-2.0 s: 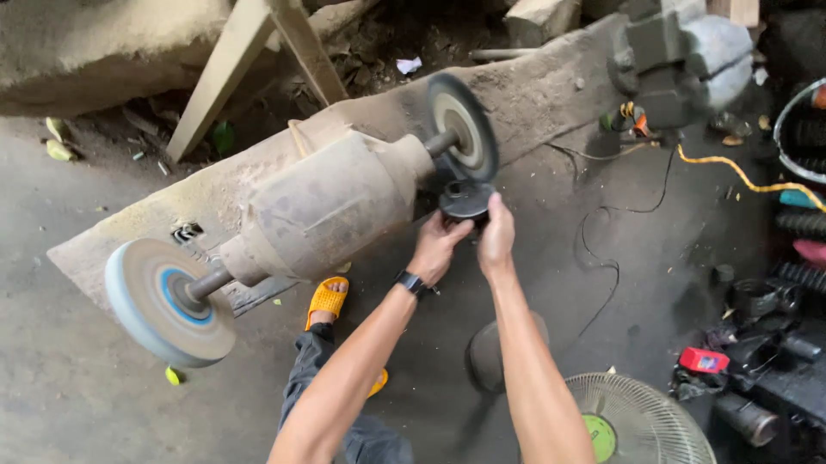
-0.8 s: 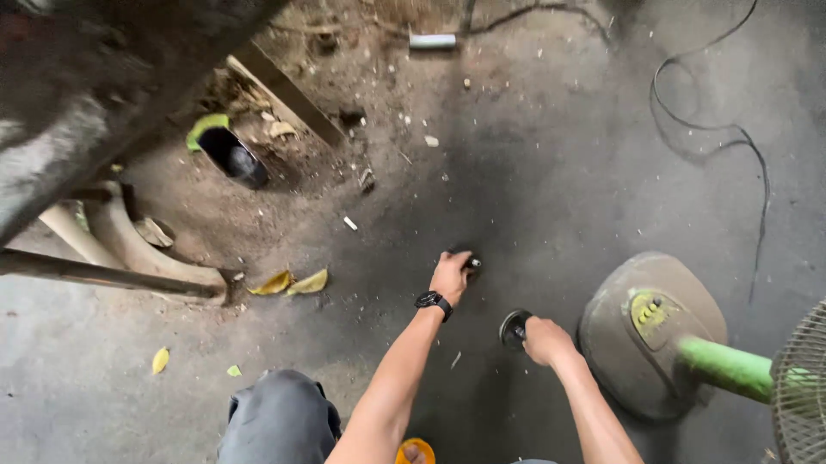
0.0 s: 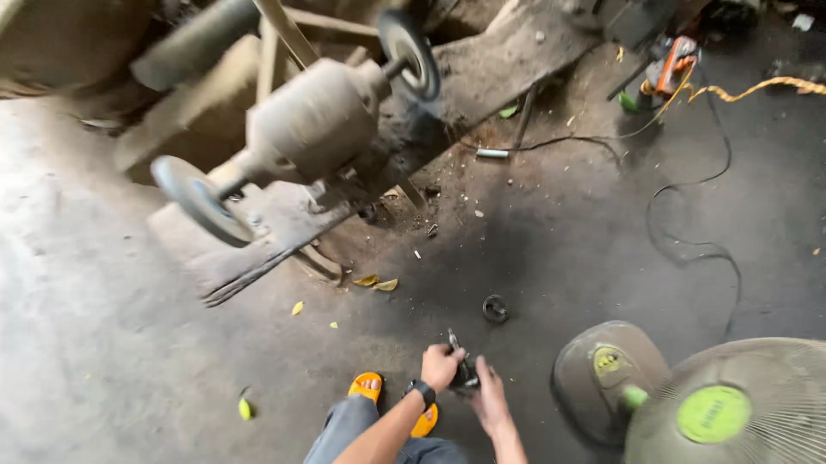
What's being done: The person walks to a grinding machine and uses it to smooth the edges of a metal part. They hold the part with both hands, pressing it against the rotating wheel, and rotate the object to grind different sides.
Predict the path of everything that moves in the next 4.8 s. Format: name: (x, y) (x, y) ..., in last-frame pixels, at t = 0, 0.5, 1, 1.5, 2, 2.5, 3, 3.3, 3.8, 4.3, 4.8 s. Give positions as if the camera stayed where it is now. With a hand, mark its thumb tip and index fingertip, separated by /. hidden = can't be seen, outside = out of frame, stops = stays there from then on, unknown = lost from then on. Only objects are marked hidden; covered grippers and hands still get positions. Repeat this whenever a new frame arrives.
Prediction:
dark metal disc with shaft: (463, 374) (497, 416) (494, 244) (472, 113) (474, 146) (471, 99) (491, 149) (471, 105) (480, 149) (477, 109) (484, 117)
left hand: (461, 351)/(454, 354) (495, 391)/(485, 393) (471, 254)/(472, 235) (455, 126)/(450, 125) (445, 163)/(449, 133) (451, 115)/(454, 105) (467, 154)/(469, 123) (453, 115)/(451, 117) (455, 173)/(463, 135) (451, 122)/(448, 105) (460, 132)/(445, 121)
right hand: (482, 359)/(470, 363) (512, 398)/(498, 401) (520, 229)/(492, 237) (489, 84)/(469, 102) (499, 132)/(473, 144) (493, 80)/(475, 88) (513, 140)/(496, 151) (489, 80)/(478, 91) (506, 136)/(480, 153) (498, 91)/(478, 110) (500, 89)/(480, 109)

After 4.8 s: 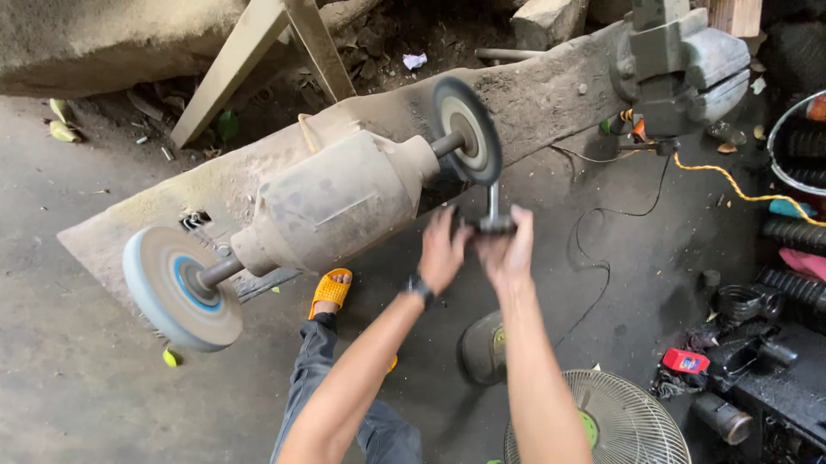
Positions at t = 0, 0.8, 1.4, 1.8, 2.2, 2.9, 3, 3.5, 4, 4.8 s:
dark metal disc with shaft: (493, 226) (492, 237) (490, 265) (488, 195) (482, 257) (495, 235) (494, 248) (490, 216) (486, 291) (508, 191)
left hand: (466, 227)/(454, 206) (470, 243)/(462, 217) (459, 269)/(472, 252) (464, 201)/(458, 200) (448, 264)/(462, 246) (469, 241)/(474, 222) (465, 255)/(474, 237) (469, 220)/(462, 203) (452, 301)/(475, 269) (472, 206)/(468, 202)
right hand: (518, 209)/(491, 214) (516, 221)/(490, 222) (514, 252)/(488, 257) (516, 181)/(492, 188) (508, 245)/(481, 248) (521, 223)/(497, 227) (519, 238)/(498, 242) (514, 191)/(488, 199) (498, 286)/(489, 276) (514, 188)/(522, 189)

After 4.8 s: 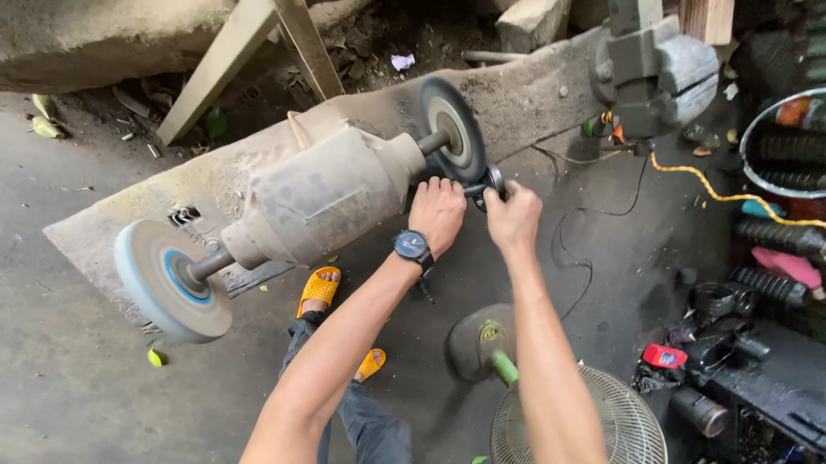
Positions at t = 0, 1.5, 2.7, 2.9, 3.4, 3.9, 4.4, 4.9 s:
dark metal disc with shaft: (489, 187) (489, 184) (491, 187) (480, 228) (449, 234) (443, 193) (459, 198) (478, 204)
left hand: (455, 201)/(451, 197) (458, 203)/(452, 194) (467, 196)/(456, 203) (467, 225)/(450, 237) (436, 234)/(430, 221) (431, 203)/(422, 195) (451, 204)/(445, 202) (459, 205)/(453, 205)
right hand: (494, 183)/(502, 185) (490, 193)/(489, 169) (490, 194)/(494, 182) (481, 239)/(482, 232) (461, 237)/(450, 252) (438, 201)/(446, 208) (463, 200)/(463, 206) (477, 205)/(473, 213)

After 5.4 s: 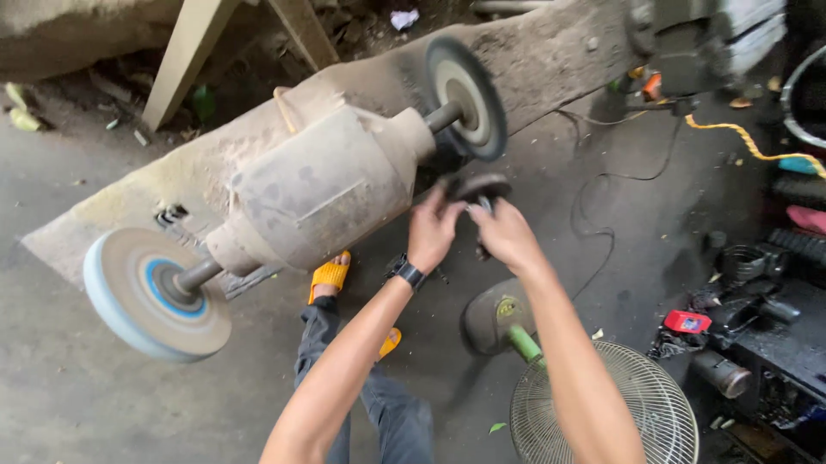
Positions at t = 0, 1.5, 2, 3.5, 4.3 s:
dark metal disc with shaft: (481, 192) (481, 178) (512, 245) (503, 177) (495, 177)
left hand: (460, 203)/(455, 181) (465, 185)/(461, 172) (468, 260)/(485, 232) (466, 191)/(474, 201) (466, 195)/(477, 193)
right hand: (474, 195)/(469, 207) (480, 185)/(484, 191) (490, 271)/(500, 238) (477, 192)/(489, 176) (481, 194)/(486, 176)

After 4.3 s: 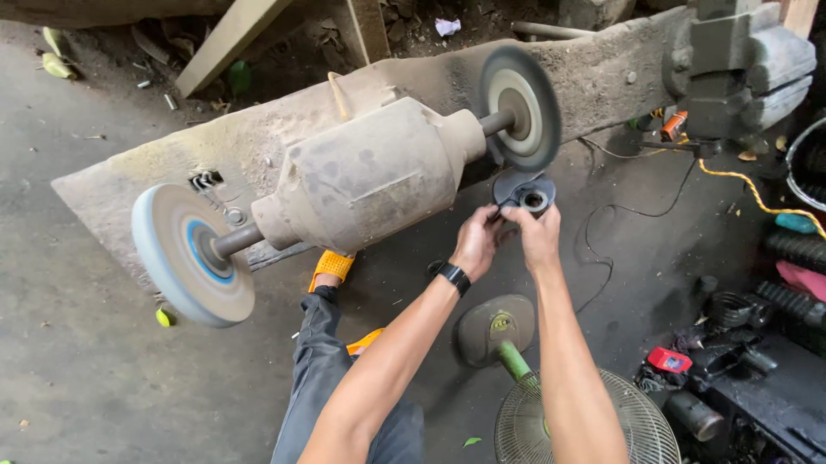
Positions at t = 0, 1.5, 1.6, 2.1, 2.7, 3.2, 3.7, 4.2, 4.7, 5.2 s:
dark metal disc with shaft: (524, 193) (524, 239) (524, 225) (500, 183) (522, 227) (524, 190) (536, 220) (520, 185) (528, 215) (520, 187)
left hand: (490, 207)/(501, 207) (488, 244)/(492, 219) (500, 234)/(507, 219) (471, 196)/(476, 188) (486, 225)/(502, 224) (491, 175)/(506, 175) (498, 211)/(511, 211) (503, 182)/(506, 184) (518, 232)/(511, 202) (523, 215)/(517, 193)
right hand: (510, 208)/(517, 191) (529, 247)/(510, 243) (525, 237)/(512, 242) (491, 188)/(502, 199) (508, 240)/(520, 222) (498, 190)/(531, 176) (534, 245)/(537, 214) (550, 172)/(526, 160) (548, 230)/(534, 210) (533, 194)/(532, 178)

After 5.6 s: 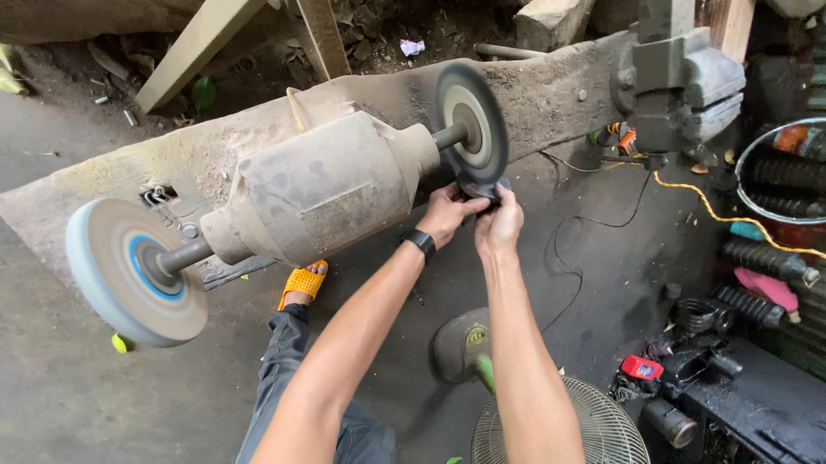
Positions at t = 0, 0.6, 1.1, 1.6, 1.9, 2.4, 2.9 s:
dark metal disc with shaft: (479, 188) (452, 185) (467, 196) (416, 280) (373, 349) (345, 325) (334, 265)
left hand: (485, 203)/(481, 184) (454, 200)/(450, 184) (460, 214)/(463, 198) (402, 275)/(413, 274) (372, 334)/(381, 337) (357, 320)/(359, 326) (338, 256)/(341, 259)
right hand: (502, 185)/(493, 177) (484, 180)/(466, 167) (495, 192)/(478, 184) (422, 301)/(421, 299) (420, 348)/(421, 341) (339, 266)/(353, 240) (423, 301)/(417, 298)

